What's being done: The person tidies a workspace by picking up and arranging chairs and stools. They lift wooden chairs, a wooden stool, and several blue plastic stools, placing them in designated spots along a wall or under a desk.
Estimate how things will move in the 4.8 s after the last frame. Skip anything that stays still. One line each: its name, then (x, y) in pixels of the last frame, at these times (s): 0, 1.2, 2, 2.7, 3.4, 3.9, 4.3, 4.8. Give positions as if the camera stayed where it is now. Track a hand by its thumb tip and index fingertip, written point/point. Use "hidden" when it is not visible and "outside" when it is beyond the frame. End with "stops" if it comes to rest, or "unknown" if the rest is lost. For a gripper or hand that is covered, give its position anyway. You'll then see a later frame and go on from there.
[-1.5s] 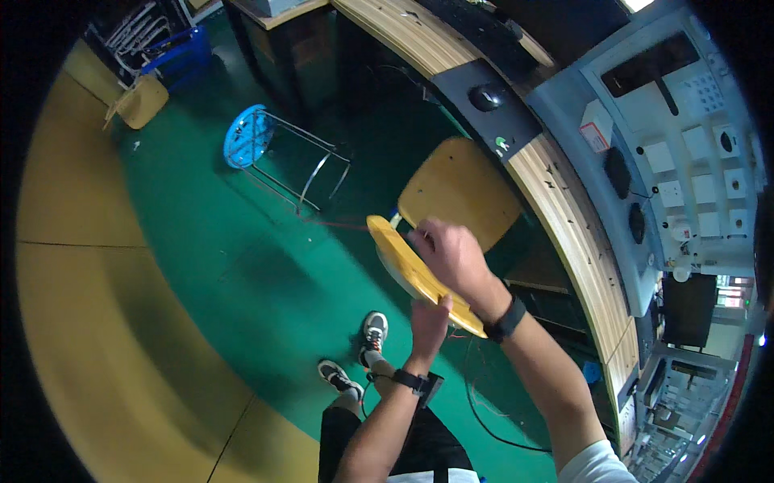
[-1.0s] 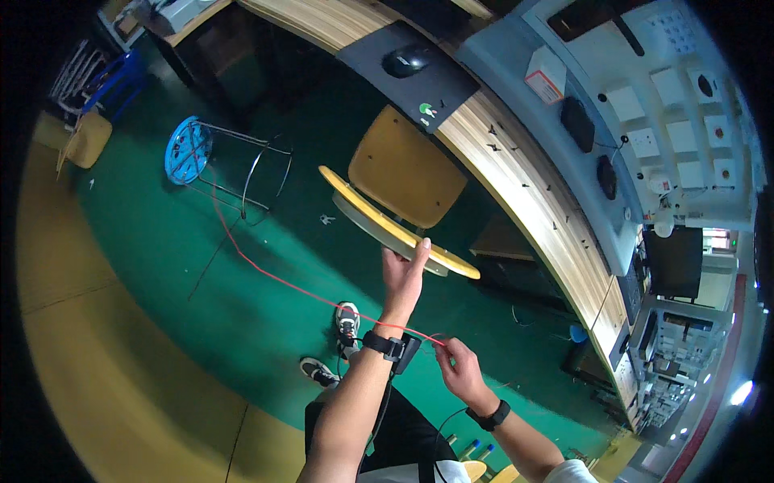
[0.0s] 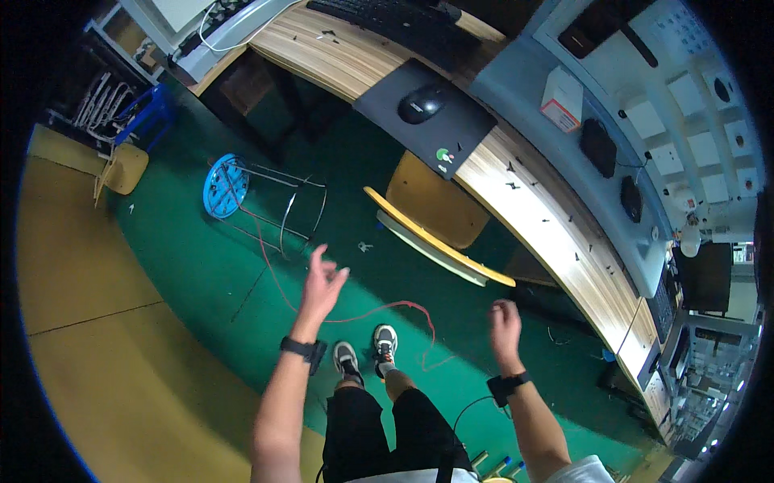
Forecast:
wooden chair with metal frame: (435, 220) (460, 238) (466, 226) (459, 213) stops
light blue round stool with metal legs: (252, 197) (252, 197) (252, 197) (252, 197) (252, 197) (255, 195) (244, 204) (256, 226)
left hand: (338, 279)/(320, 259) (447, 233)/(427, 181) (358, 261)/(354, 228) (189, 297)/(188, 289) (141, 249)/(142, 244) (155, 227)/(156, 223) (155, 221)/(158, 220) (214, 211)/(219, 205)
right hand: (479, 316)/(479, 311) (529, 305)/(532, 294) (501, 281)/(509, 273) (367, 321)/(378, 302) (237, 233)/(251, 231) (243, 189)/(253, 189) (236, 214)/(249, 215) (263, 248)/(281, 249)

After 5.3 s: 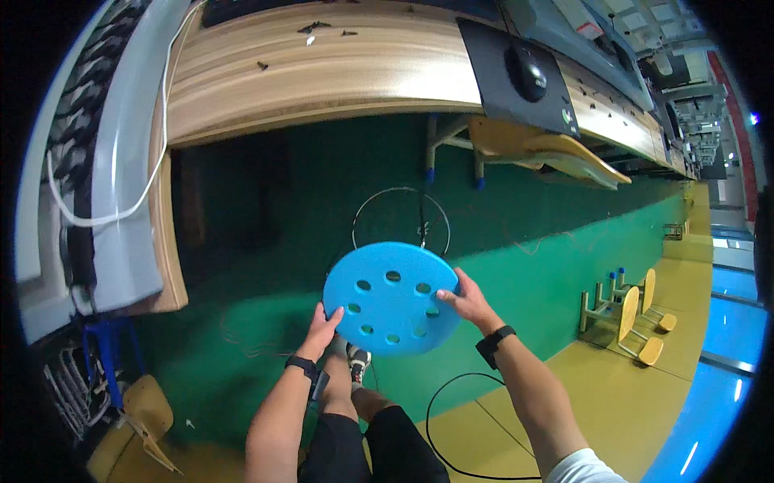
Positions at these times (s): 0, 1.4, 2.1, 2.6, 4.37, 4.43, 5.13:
wooden chair with metal frame: (532, 150) (532, 150) (532, 150) (543, 167) hidden hidden hidden
light blue round stool with metal legs: (393, 290) hidden (363, 159) (363, 159) hidden hidden hidden
left hand: (348, 305)/(337, 296) (294, 174)/(286, 153) (545, 189)/(552, 149) (567, 166)/(568, 156) outside outside (184, 463)/(191, 462)
right hand: (442, 290)/(450, 275) (472, 154)/(469, 151) (613, 227)/(630, 204) (609, 182)/(610, 173) (174, 447)/(167, 439) (161, 447)/(153, 440) (141, 397)/(138, 388)

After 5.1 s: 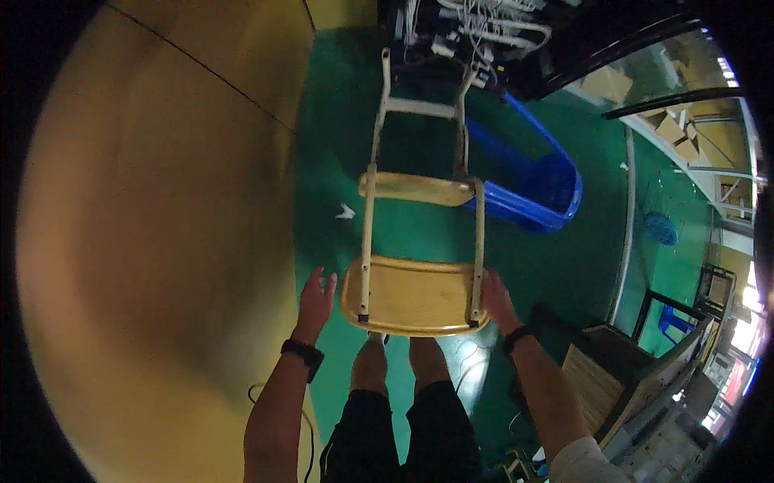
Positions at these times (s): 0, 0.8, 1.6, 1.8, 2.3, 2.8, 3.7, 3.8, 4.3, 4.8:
wooden chair with metal frame: (417, 229) (406, 235) (416, 295) (410, 304) (360, 346) (311, 338) (333, 305) stops
dark blue plastic stool: (530, 179) (530, 179) (530, 179) (530, 179) (530, 179) (530, 179) (530, 179) (530, 179) (530, 179) (514, 187)
left hand: (334, 273)/(323, 268) (343, 284)/(349, 296) (403, 365)/(419, 363) (417, 377)/(430, 371) (338, 402)/(338, 390) (258, 398)/(261, 382) (332, 357)/(329, 347) (392, 325)/(383, 318) (527, 213)/(510, 211) (538, 185)/(523, 184)
right hand: (482, 276)/(488, 265) (488, 249)/(493, 266) (458, 226)/(489, 232) (425, 234)/(448, 224) (306, 270)/(318, 265) (212, 237)/(232, 239) (543, 304)/(544, 301) (556, 321)/(555, 322) (559, 304)/(553, 305) (555, 320)/(549, 322)

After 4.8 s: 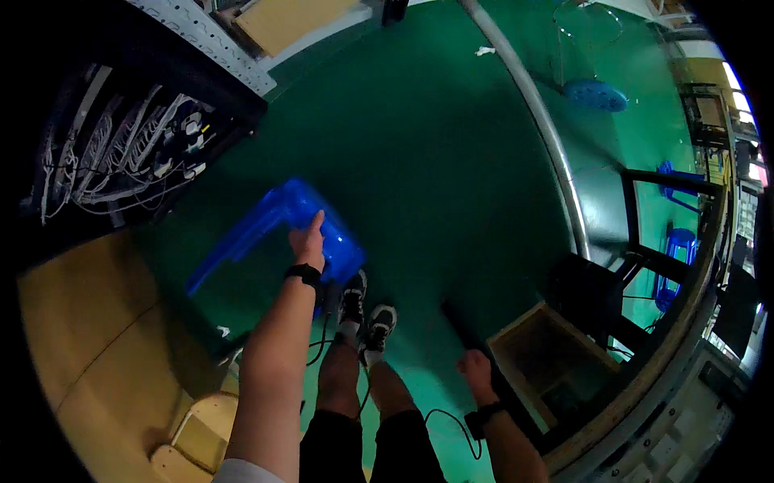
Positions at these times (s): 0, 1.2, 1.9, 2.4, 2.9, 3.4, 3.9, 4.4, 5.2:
dark blue plastic stool: (296, 235) (389, 94) (458, 102) stops
light blue round stool with metal legs: (593, 75) (593, 75) (593, 75) (593, 75) (593, 75) (593, 75) (593, 75) (603, 77) (652, 188)
left hand: (321, 210)/(312, 214) (299, 127)/(325, 127) (288, 135)/(283, 152) (513, 91)/(504, 86) (605, 103)/(603, 97) (594, 61)/(591, 46) (586, 86)/(584, 70) (585, 86)/(580, 83) (676, 168)/(663, 161)
right hand: (466, 351)/(459, 354) (453, 127)/(473, 114) (450, 157)/(456, 152) (535, 257)/(531, 251) (628, 250)/(630, 249) (627, 199)/(624, 199) (603, 188)/(598, 190) (610, 101)/(601, 100) (617, 241)/(605, 221)

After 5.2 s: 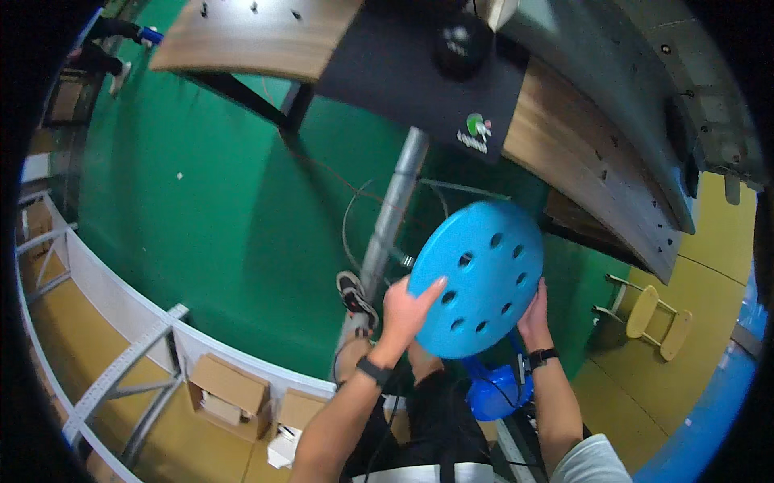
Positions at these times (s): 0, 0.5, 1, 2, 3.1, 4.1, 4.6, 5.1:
light blue round stool with metal legs: (462, 272) (531, 235) (529, 218) (522, 215) stops
left hand: (434, 294)/(427, 292) (522, 218)/(505, 212) (510, 211)/(502, 199) (325, 297)/(328, 284) (244, 143)/(259, 110) (190, 86)/(205, 81) (100, 163)/(107, 164) (98, 84)/(104, 84)
right hand: (535, 278)/(511, 273) (586, 260)/(574, 251) (583, 243)/(567, 235) (508, 271)/(500, 263) (559, 185)/(566, 169) (215, 422)/(234, 425) (103, 320)/(108, 322) (81, 127)/(86, 119)

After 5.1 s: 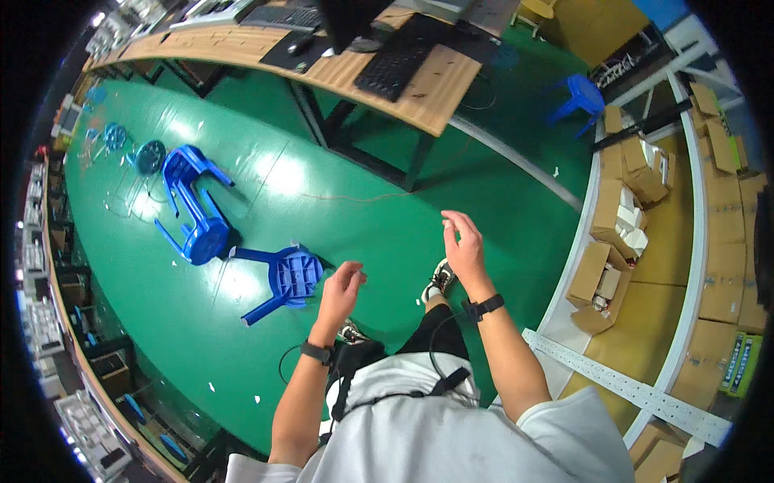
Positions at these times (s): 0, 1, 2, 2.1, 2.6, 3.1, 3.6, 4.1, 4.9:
broken dark blue plastic stool: (285, 278) (280, 270) (294, 248) (299, 234) (308, 229) (330, 267) (406, 298) (469, 262) (490, 221)
left hand: (354, 273)/(356, 269) (235, 239)/(235, 241) (243, 280)/(237, 281) (243, 293)/(236, 285) (252, 304)/(238, 289) (258, 245)/(278, 246) (356, 256)/(370, 264) (435, 218)/(446, 227) (483, 188)/(471, 194)
right hand: (449, 220)/(445, 211) (321, 233)/(328, 239) (305, 249)/(310, 255) (322, 248)/(321, 260) (334, 193)/(331, 198) (383, 274)/(375, 272) (470, 324)/(460, 315) (533, 282)/(523, 279) (546, 214)/(537, 219)

